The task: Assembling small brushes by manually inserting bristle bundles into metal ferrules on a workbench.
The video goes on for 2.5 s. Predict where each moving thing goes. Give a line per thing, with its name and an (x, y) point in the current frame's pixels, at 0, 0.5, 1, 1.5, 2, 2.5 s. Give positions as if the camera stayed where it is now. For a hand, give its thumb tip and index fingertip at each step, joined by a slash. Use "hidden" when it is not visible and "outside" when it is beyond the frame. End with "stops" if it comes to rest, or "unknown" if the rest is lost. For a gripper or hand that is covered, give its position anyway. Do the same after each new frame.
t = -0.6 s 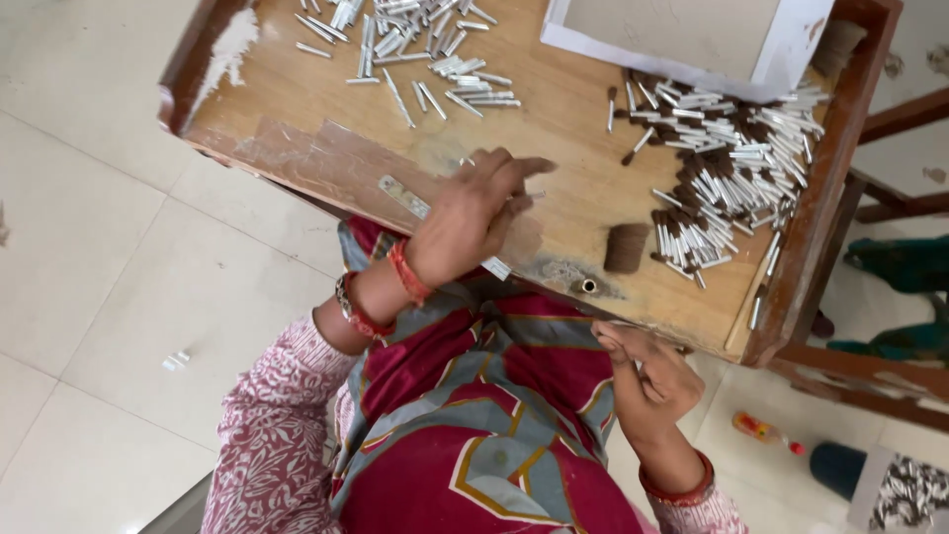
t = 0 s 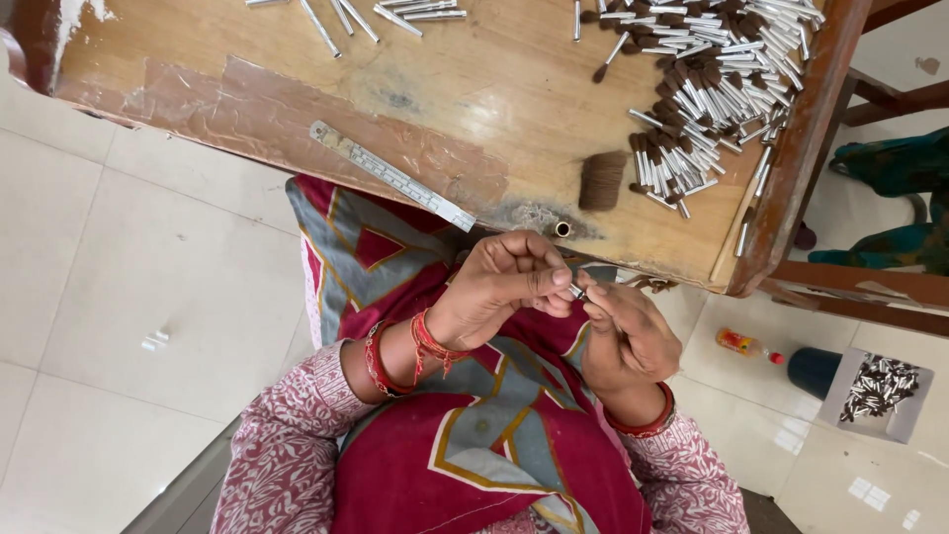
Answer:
right hand: (596, 297)/(598, 286) (591, 301)/(595, 289) (582, 290)/(587, 267) (581, 298)/(581, 270) (585, 303)/(592, 271) (585, 301)/(591, 273)

